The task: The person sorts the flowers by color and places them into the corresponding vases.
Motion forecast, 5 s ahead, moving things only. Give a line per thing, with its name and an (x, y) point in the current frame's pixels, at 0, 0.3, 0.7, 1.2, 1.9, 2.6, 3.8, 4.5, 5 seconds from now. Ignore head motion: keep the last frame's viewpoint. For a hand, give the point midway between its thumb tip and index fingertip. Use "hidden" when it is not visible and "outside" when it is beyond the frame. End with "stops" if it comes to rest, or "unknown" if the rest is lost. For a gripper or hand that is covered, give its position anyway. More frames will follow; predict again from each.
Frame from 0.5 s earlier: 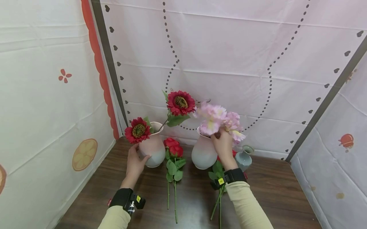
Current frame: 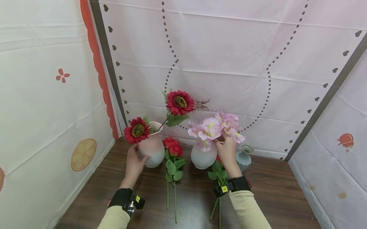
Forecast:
red rose: (228, 154) (228, 154) (228, 154) (228, 154) (228, 154) (229, 156) (227, 142) (252, 117) (291, 106)
right hand: (207, 135) (209, 141) (214, 147) (222, 157) (217, 174) (216, 183) (218, 174) (234, 152) (253, 139)

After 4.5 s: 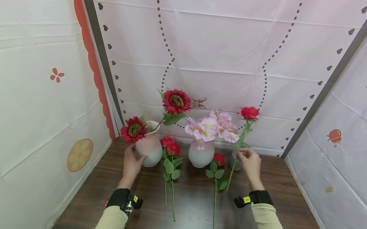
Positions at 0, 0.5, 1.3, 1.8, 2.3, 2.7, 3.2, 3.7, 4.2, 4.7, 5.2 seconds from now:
red rose: (249, 115) (287, 104) (308, 109) (285, 116) (260, 148) (261, 140) stops
red rose: (218, 160) (218, 160) (218, 160) (218, 160) (218, 160) (218, 160) (218, 160) (219, 160) (220, 160) (225, 155) (239, 142)
right hand: (231, 150) (250, 137) (259, 129) (251, 135) (245, 145) (239, 158) (215, 178) (209, 188) (211, 190) (218, 188) (225, 178)

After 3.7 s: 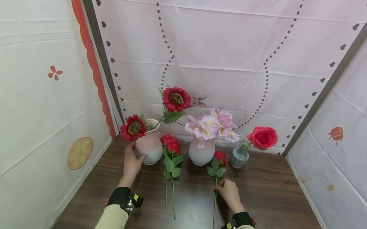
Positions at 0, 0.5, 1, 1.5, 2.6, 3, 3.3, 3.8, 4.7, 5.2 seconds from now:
red rose: (220, 158) (221, 159) (225, 154) (240, 140) (295, 101) (302, 101) (309, 99) (292, 109) (267, 124) (269, 126)
right hand: (210, 187) (212, 188) (218, 186) (226, 176) (257, 133) (261, 129) (262, 127) (255, 133) (248, 143) (243, 148)

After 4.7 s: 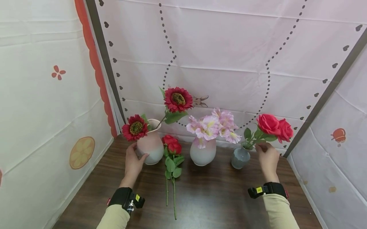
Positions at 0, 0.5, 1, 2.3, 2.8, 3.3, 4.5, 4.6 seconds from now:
red rose: (175, 149) (175, 149) (175, 149) (175, 149) (175, 147) (178, 141) (219, 140) (233, 136)
right hand: (249, 144) (244, 149) (215, 157) (168, 183) (172, 181) (177, 177) (205, 171) (214, 168)

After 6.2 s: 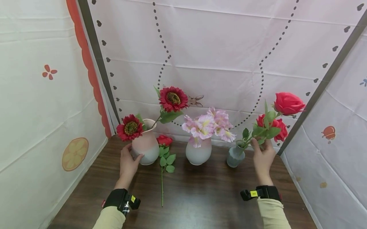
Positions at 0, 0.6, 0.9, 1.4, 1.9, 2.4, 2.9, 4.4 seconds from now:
red rose: (288, 105) (281, 105) (273, 108) (265, 116) (268, 120) stops
right hand: (247, 136) (246, 132) (243, 136) (239, 141) (239, 149) (233, 153) (219, 158) (156, 171)

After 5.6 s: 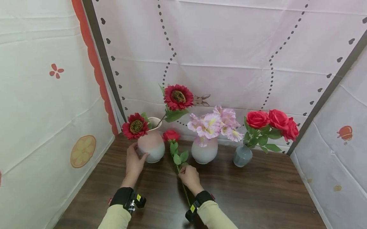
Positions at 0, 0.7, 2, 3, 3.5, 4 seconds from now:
red rose: (171, 137) (183, 133) (268, 136) (294, 108) (283, 109) (251, 130)
right hand: (173, 173) (183, 173) (236, 159) (252, 135) (249, 137) (246, 148)

